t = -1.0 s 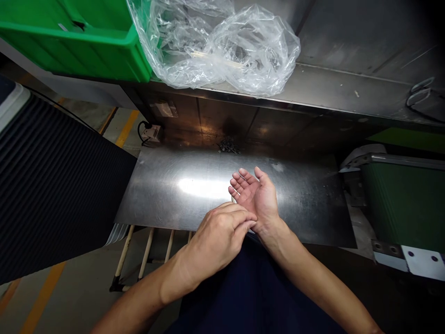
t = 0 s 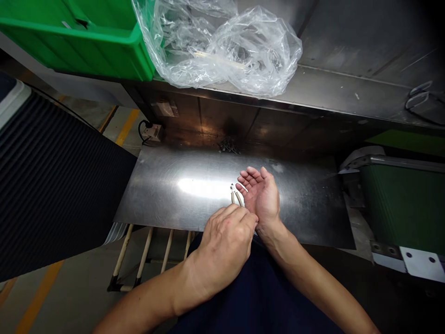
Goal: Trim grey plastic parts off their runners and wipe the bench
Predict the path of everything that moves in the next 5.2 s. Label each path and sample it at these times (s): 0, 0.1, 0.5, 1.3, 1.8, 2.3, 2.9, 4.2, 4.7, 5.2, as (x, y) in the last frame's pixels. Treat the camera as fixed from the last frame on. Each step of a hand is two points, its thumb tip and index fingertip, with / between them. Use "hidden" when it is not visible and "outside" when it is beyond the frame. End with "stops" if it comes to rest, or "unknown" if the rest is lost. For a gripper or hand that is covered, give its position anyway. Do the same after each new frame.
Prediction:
left hand: (251, 223)/(253, 232) (251, 223)/(251, 234) (254, 224)/(253, 230) (253, 221)/(259, 223) (254, 225)/(261, 223) (251, 219)/(254, 227) (250, 217)/(257, 218) unknown
right hand: (264, 167)/(249, 170) (264, 168)/(249, 171) (262, 168)/(249, 171) (269, 168)/(255, 169) (276, 165)/(258, 165) (271, 165)/(256, 166) (265, 167)/(252, 168) (255, 176)/(240, 176) (277, 182)/(264, 184) (301, 195)/(300, 203)

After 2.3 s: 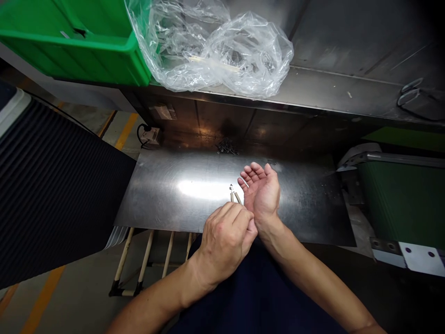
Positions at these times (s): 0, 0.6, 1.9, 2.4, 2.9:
left hand: (249, 218)/(252, 226) (248, 216)/(254, 217) unknown
right hand: (268, 165)/(253, 166) (262, 167)/(249, 168) (252, 175)/(237, 176) (274, 182)/(261, 184) (298, 193)/(296, 201)

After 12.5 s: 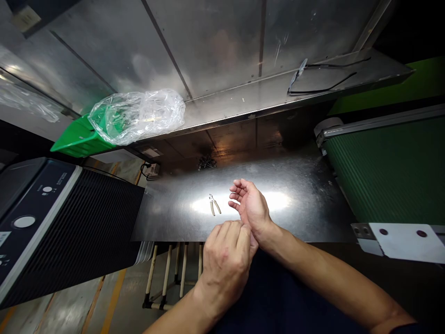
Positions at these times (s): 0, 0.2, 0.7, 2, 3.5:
left hand: (247, 232)/(251, 237) (251, 231)/(254, 230) (252, 237)/(258, 235) (234, 253)/(243, 244) (242, 238)/(248, 242)
right hand: (241, 180)/(234, 183) (242, 181)/(236, 184) (238, 184)/(233, 187) (233, 181)/(223, 186) (244, 180)/(236, 181)

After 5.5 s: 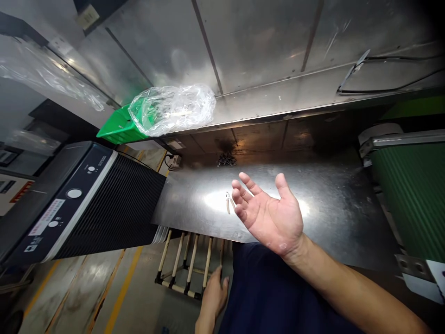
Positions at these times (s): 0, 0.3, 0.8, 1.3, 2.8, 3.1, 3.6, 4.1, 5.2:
left hand: (227, 270)/(223, 262) (226, 248)/(225, 240) (233, 231)/(236, 223) (242, 209)/(242, 199) (224, 205)/(225, 207) (216, 219)/(220, 232) (220, 280)/(223, 268) (237, 247)/(232, 230) (247, 225)/(241, 222)
right hand: (277, 176)/(243, 175) (279, 179)/(253, 179) (281, 181)/(255, 180) (282, 182)/(251, 182) (281, 187)/(241, 186) (269, 185)/(238, 184) (253, 190)/(232, 188) (229, 213)/(235, 193) (233, 220)/(236, 193)

